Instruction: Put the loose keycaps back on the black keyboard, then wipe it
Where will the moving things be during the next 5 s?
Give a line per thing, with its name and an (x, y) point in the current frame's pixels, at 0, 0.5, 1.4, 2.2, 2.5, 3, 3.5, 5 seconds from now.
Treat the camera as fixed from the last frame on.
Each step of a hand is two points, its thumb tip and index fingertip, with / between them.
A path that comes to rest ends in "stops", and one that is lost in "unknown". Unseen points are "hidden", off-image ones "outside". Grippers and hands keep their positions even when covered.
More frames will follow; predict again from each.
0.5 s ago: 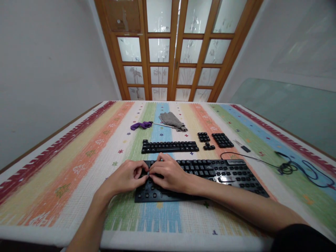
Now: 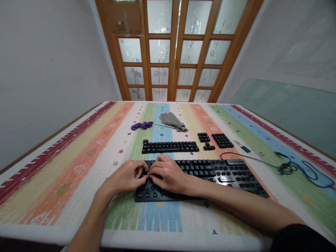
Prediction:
small black keycap: (145, 141) (145, 141) (145, 141) (137, 138) (132, 160) (142, 170) (145, 171) (142, 172)
left hand: (147, 176)/(147, 175) (146, 175)/(148, 177) (141, 143)/(140, 144) (139, 135)/(135, 135) (136, 155)/(129, 154) (146, 170)/(140, 168) (147, 170)/(144, 175) (141, 176)/(142, 180)
right hand: (150, 176)/(151, 177) (148, 179)/(152, 181) (164, 174)/(161, 173) (186, 171)/(183, 173) (178, 175)/(176, 177) (163, 178)/(161, 180) (148, 177)/(149, 176) (143, 179)/(147, 180)

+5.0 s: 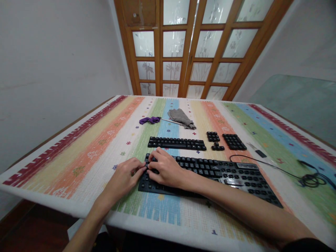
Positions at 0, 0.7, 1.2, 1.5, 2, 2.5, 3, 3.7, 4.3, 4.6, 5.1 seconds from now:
wide black keycap: (152, 139) (152, 139) (152, 139) (153, 138) (152, 138) (145, 144) (147, 168) (147, 167) (147, 167) (147, 167) hidden
left hand: (145, 168)/(146, 172) (144, 165)/(147, 166) (152, 136)/(152, 136) (152, 137)/(151, 138) (153, 137)/(150, 138) (144, 145)/(142, 145) (149, 171)/(146, 171) (148, 169)/(143, 174) (146, 167)/(142, 173) (141, 157)/(140, 161) (145, 166)/(148, 163)
right hand: (147, 171)/(150, 173) (149, 172)/(150, 171) (168, 168)/(167, 168) (173, 162)/(172, 163) (172, 160)/(170, 162) (167, 167)/(164, 166) (151, 179)/(150, 173) (149, 174)/(152, 176) (150, 173)/(153, 176) (161, 150)/(161, 152) (157, 137)/(157, 139)

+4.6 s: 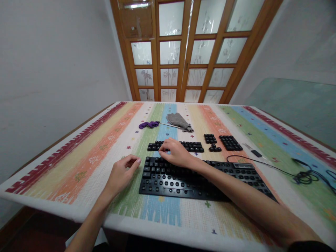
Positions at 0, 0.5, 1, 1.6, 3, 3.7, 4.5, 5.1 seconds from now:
small black keycap: (158, 143) (157, 143) (156, 137) (154, 172) (154, 173) (154, 173) stops
left hand: (141, 161)/(141, 164) (145, 168)/(148, 166) (146, 169)/(150, 168) (148, 176)/(156, 172) (150, 174)/(153, 173) (150, 176)/(154, 176) (150, 176)/(153, 177) (149, 177)/(156, 173)
right hand: (161, 153)/(160, 155) (156, 141)/(156, 143) (155, 137)/(157, 140) (151, 175)/(154, 173) (153, 177)/(153, 176) (155, 178)/(153, 177) (155, 178)/(154, 181) (156, 173)/(156, 174)

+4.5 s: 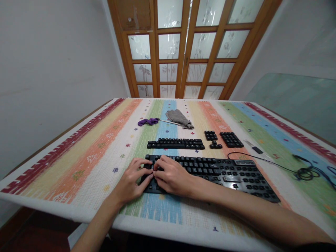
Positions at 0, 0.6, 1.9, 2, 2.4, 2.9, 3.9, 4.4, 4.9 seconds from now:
small black keycap: (160, 139) (160, 139) (158, 143) (158, 153) (159, 172) (159, 172) (158, 171) (163, 168) (163, 168)
left hand: (150, 174)/(153, 175) (149, 175)/(156, 171) (150, 174)/(156, 167) (150, 174)/(156, 165) (152, 177)/(158, 169) (153, 177)/(160, 173) (155, 179)/(160, 179) (156, 181)/(163, 173) (156, 183)/(165, 174)
right hand: (155, 177)/(154, 179) (156, 171)/(156, 172) (159, 145)/(158, 144) (159, 155)/(159, 154) (161, 175)/(159, 173) (159, 175)/(159, 175) (160, 181)/(160, 184) (166, 143)/(164, 145) (164, 139)/(163, 140)

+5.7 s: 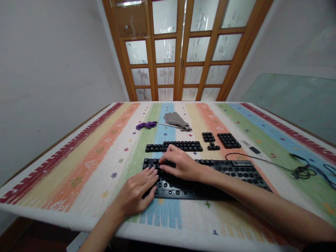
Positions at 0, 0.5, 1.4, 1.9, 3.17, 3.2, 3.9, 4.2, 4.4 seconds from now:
small black keycap: (160, 165) (163, 174) (164, 175) (163, 174) (167, 172) stops
small black keycap: (165, 143) (165, 143) (165, 143) (165, 143) (165, 142) (165, 142) (169, 176) stops
left hand: (153, 187)/(162, 178) (153, 182)/(162, 172) (159, 179)/(163, 180) (159, 180)/(164, 181) (147, 177)/(152, 170) (148, 177)/(152, 170) (152, 176)/(158, 176) (158, 182)/(163, 178) (157, 182)/(163, 178)
right hand: (161, 167)/(161, 166) (163, 180)/(163, 180) (164, 184)/(164, 184) (162, 184)/(164, 184) (164, 141)/(164, 141) (164, 141)/(164, 140) (169, 181)/(171, 183) (168, 181)/(168, 182) (169, 180)/(167, 182)

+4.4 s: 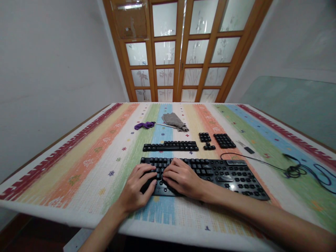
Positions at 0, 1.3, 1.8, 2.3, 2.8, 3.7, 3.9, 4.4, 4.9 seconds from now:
small black keycap: (165, 143) (165, 143) (165, 143) (166, 141) (164, 138) (169, 174) stops
left hand: (153, 180)/(159, 176) (162, 181)/(166, 177) (159, 181)/(163, 175) (144, 170)/(147, 172) (152, 174)/(151, 178) (156, 181)/(158, 176) (155, 181)/(157, 175) (162, 179)/(167, 173) (165, 177)/(170, 176)
right hand: (164, 178)/(163, 180) (164, 179)/(168, 187) (166, 148)/(167, 152) (166, 142)/(165, 144) (164, 140)/(164, 139) (171, 177)/(169, 175) (170, 180)/(169, 181) (170, 178)/(168, 180) (171, 180)/(170, 182)

